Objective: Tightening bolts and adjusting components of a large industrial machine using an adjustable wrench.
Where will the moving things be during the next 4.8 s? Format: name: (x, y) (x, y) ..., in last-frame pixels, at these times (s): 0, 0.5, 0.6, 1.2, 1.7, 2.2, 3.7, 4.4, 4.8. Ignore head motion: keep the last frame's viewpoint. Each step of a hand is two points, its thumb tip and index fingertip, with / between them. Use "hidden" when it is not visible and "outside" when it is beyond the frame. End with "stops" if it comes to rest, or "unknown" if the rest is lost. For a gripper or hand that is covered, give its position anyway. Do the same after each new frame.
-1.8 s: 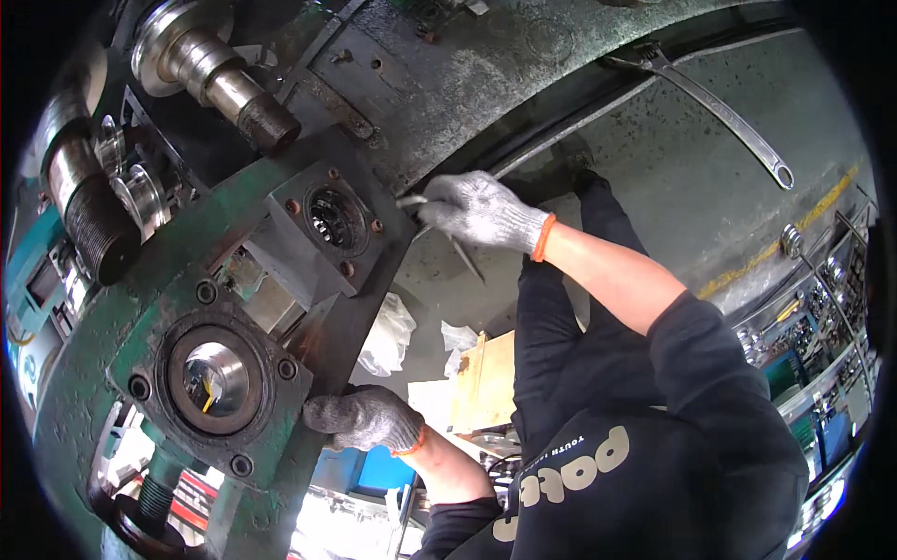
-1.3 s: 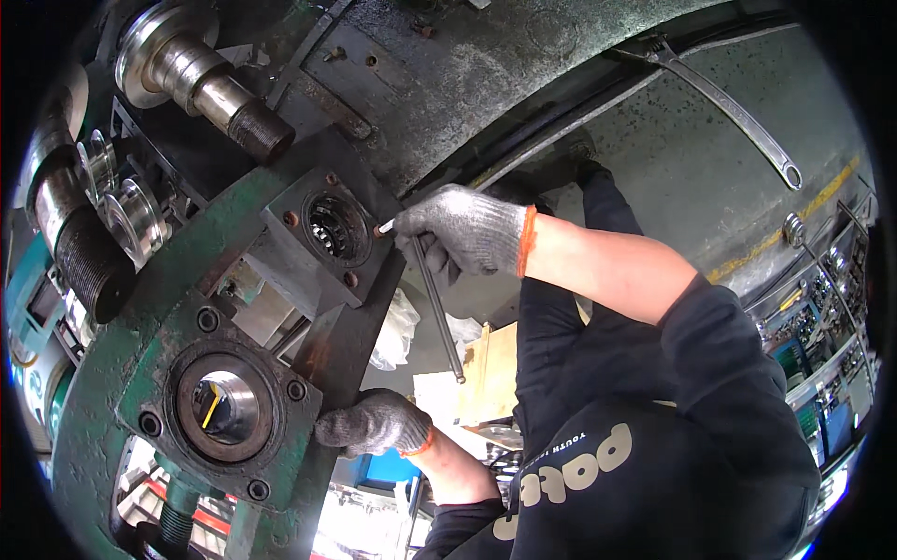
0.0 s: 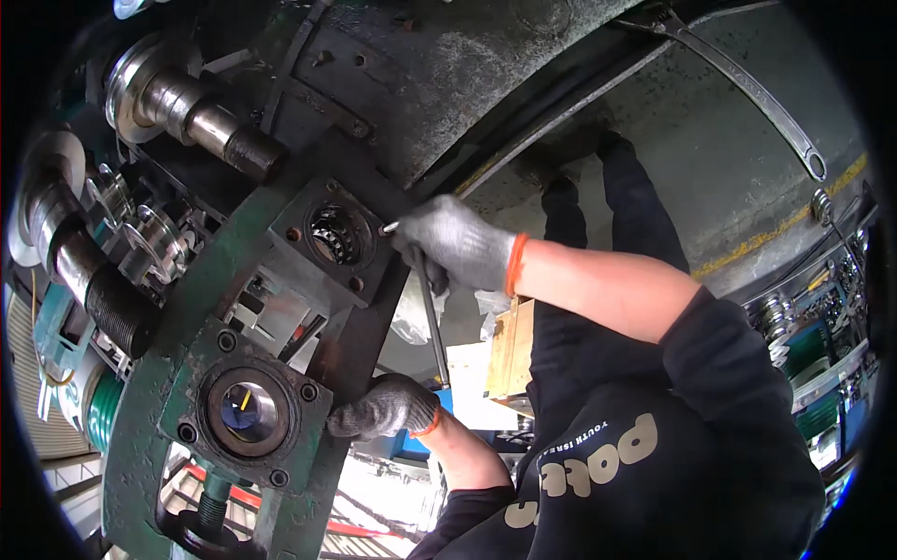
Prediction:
long L-shaped steel hex key: (428, 297) (463, 270) (461, 273) (454, 262) (437, 194) (459, 201) (423, 277) (411, 210) (459, 247)
left hand: (328, 394)/(311, 413) (356, 380)/(346, 398) (361, 377)/(350, 393) (355, 390)/(345, 381) (352, 391)/(332, 389) (356, 388)/(329, 395) (426, 327)/(418, 318) (493, 207)/(477, 207) (488, 291)/(464, 273)
right hand: (391, 241)/(401, 262) (425, 213)/(440, 233) (413, 220)/(432, 240) (425, 235)/(438, 231) (446, 198)/(454, 185) (433, 196)/(434, 181) (393, 231)/(401, 252) (422, 219)/(414, 205) (428, 196)/(434, 199)

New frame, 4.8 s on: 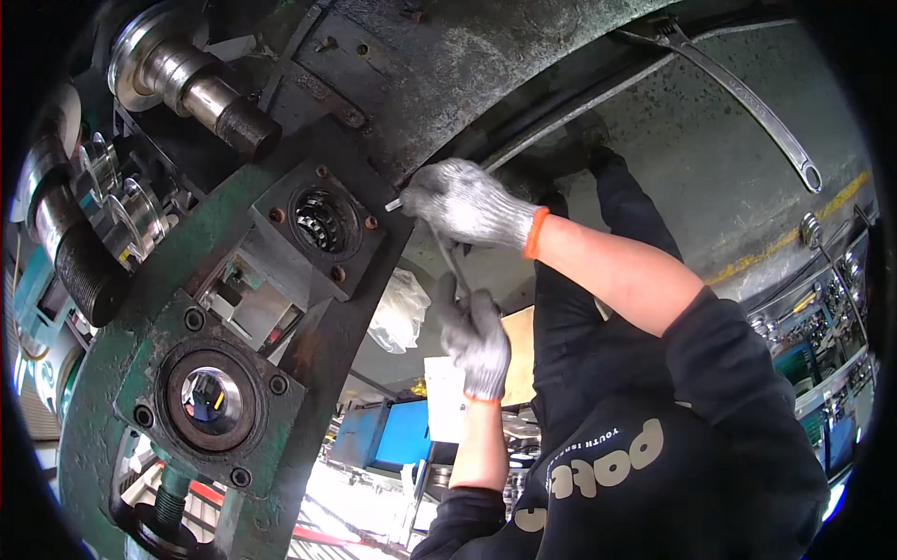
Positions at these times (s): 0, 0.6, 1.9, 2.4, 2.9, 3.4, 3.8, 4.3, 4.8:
long L-shaped steel hex key: (444, 252) (392, 280) (395, 220) (436, 262) (386, 279) (438, 277) (404, 215) (445, 261) (414, 278)
left hand: (471, 299)/(448, 280) (373, 347)/(365, 309) (481, 241)/(465, 237) (463, 331)/(446, 311) (341, 335)/(318, 295) (462, 342)/(443, 326) (493, 225)/(476, 219) (476, 321)/(454, 300) (413, 347)/(394, 316)
right hand: (416, 196)/(421, 201) (381, 217)/(378, 229) (394, 227)/(401, 212) (397, 206)/(408, 219) (383, 220)/(388, 236) (384, 229)/(404, 217) (399, 220)/(400, 205) (403, 210)/(409, 227) (394, 222)/(396, 244)

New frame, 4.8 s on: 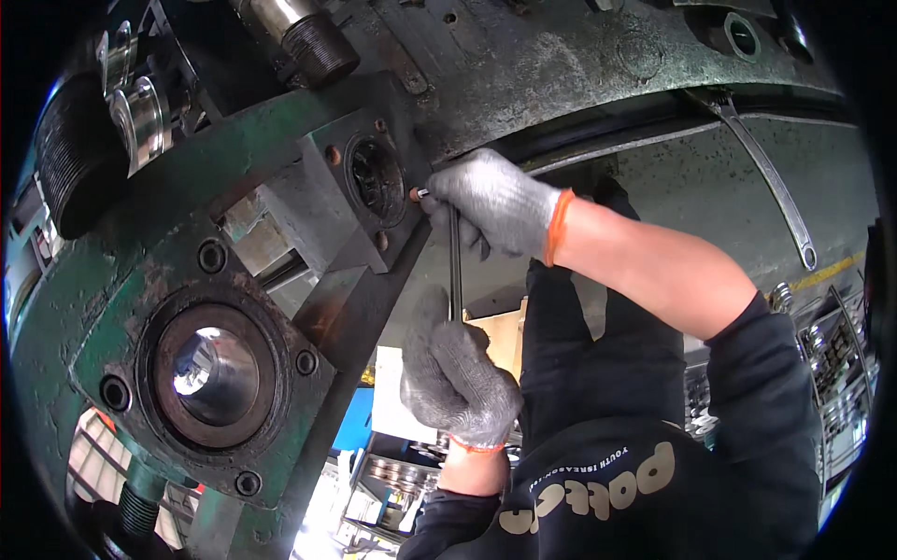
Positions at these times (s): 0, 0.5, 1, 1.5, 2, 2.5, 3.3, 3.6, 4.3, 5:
long L-shaped steel hex key: (455, 260) (429, 191) (484, 235) (460, 245) (473, 254) (445, 177) (455, 262) (480, 236) (474, 254) (472, 255)
left hand: (450, 335)/(429, 297) (499, 245)/(485, 241) (500, 265)/(491, 252) (463, 313)/(446, 275) (495, 314)/(483, 297) (500, 222)/(486, 221) (432, 345)/(415, 315) (495, 258)/(492, 258) (485, 320)/(471, 296) (465, 313)/(465, 293)
right hand: (438, 197)/(436, 220) (435, 199)/(439, 186) (458, 194)/(458, 193) (437, 179)/(434, 199) (437, 197)/(438, 197) (461, 189)/(462, 179) (431, 196)/(425, 212) (441, 193)/(439, 185) (453, 190)/(457, 205) (440, 189)/(444, 198)

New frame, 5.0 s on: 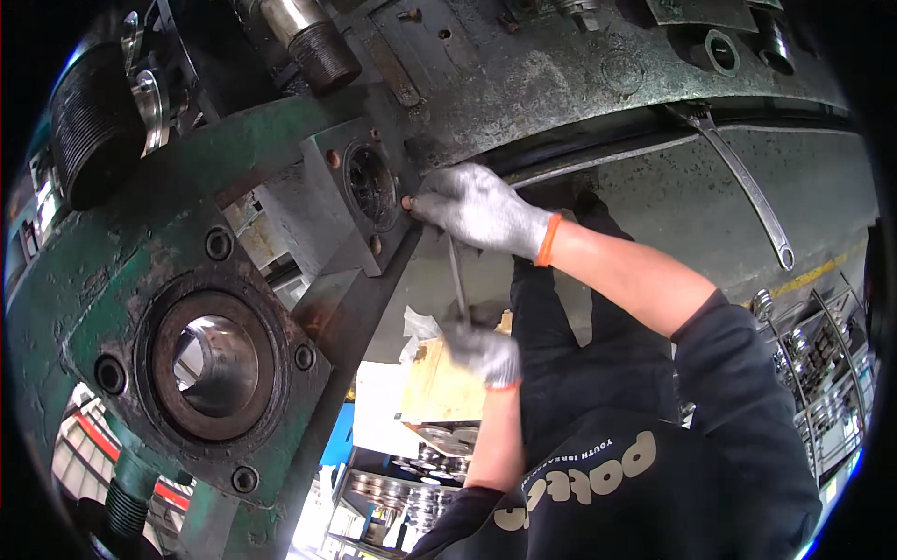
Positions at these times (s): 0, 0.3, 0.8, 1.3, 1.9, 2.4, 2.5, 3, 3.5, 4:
long L-shaped steel hex key: (455, 269) (408, 210) (517, 216) (489, 202) (491, 193) (501, 192) (497, 187) (500, 177) (495, 202) (505, 193)
left hand: (449, 327)/(448, 307) (456, 214)/(466, 194) (465, 231)/(482, 207) (432, 204)/(439, 182) (425, 195)/(437, 173) (425, 189)/(439, 169) (424, 191)/(435, 171) (425, 181)/(434, 159) (435, 199)/(445, 170) (434, 193)/(451, 162)
right hand: (425, 205)/(428, 214) (421, 214)/(427, 202) (587, 163)/(565, 170) (556, 144)/(553, 164) (535, 142)/(528, 154) (553, 135)/(563, 157) (532, 142)/(545, 167) (551, 140)/(552, 174) (535, 217)/(552, 237) (558, 217)/(570, 220)

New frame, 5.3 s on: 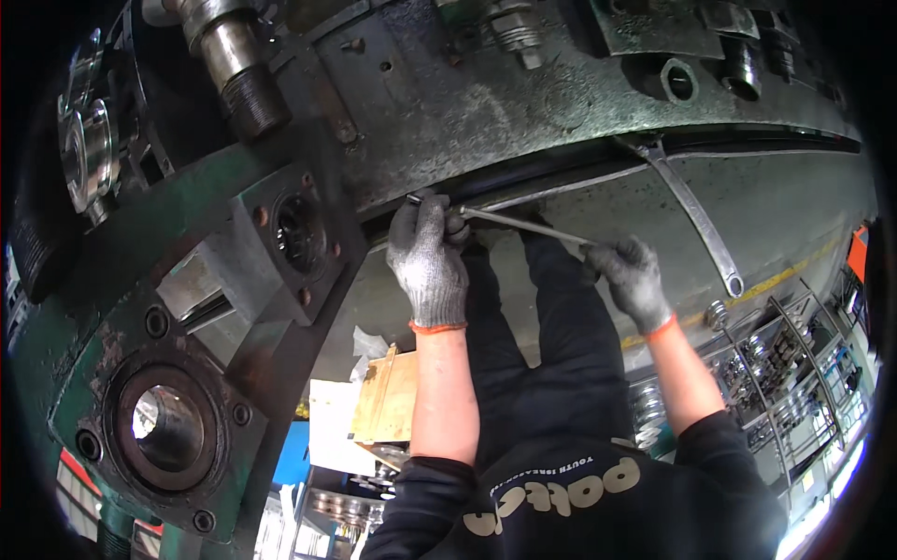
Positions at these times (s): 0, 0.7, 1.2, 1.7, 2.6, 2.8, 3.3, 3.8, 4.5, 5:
long L-shaped steel hex key: (516, 223) (567, 233) (487, 267) (398, 256) (309, 251) (351, 250) (329, 175) (382, 239) (343, 258) (328, 174)
left hand: (428, 205)/(431, 195) (530, 228)/(521, 199) (486, 310)/(472, 291) (424, 335)/(403, 316) (254, 326)/(275, 295) (353, 337)/(362, 327) (413, 230)/(398, 225) (407, 295)/(390, 277) (339, 341)/(346, 317) (408, 236)/(405, 236)
right hand: (592, 257)/(586, 254) (608, 238)/(605, 232) (482, 219)/(482, 219) (370, 172)/(375, 201) (317, 173)/(313, 195) (329, 178)/(331, 200) (331, 181)/(341, 174) (349, 170)/(353, 190) (328, 178)/(332, 197) (334, 179)/(339, 173)

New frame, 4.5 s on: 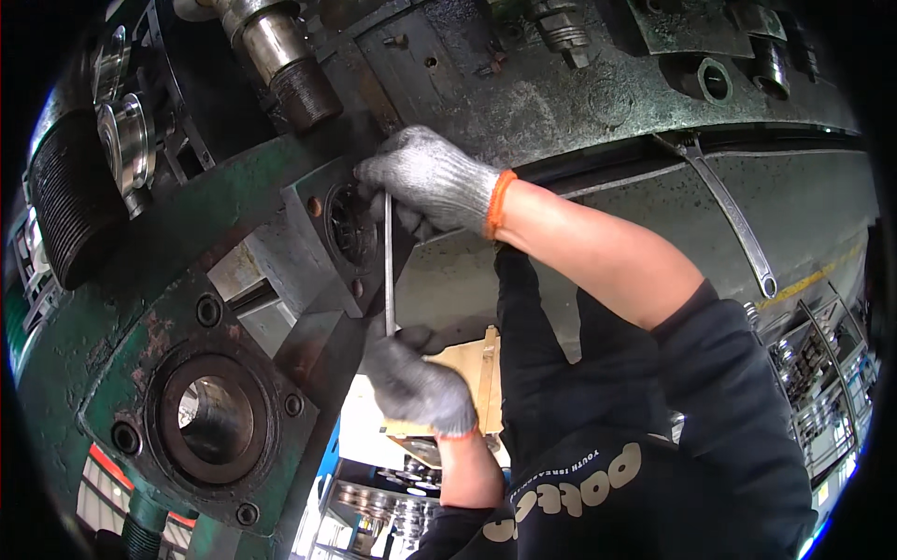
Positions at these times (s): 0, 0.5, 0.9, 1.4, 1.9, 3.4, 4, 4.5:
long L-shaped steel hex key: (388, 255) (368, 172) (382, 169) (469, 167) (451, 151) (449, 147) (471, 255) (394, 254)
left hand: (385, 338)/(391, 313) (448, 234)/(444, 234) (441, 240)/(431, 235) (421, 177)/(430, 159) (390, 163)/(399, 141) (380, 149)/(394, 128) (494, 238)/(483, 203) (400, 272)/(378, 245)
right hand: (371, 175)/(375, 194) (377, 176)/(381, 171) (395, 165)/(396, 160) (563, 126)/(545, 136) (522, 76)/(528, 110) (512, 123)/(503, 122) (521, 167)/(509, 149) (414, 182)/(399, 183)

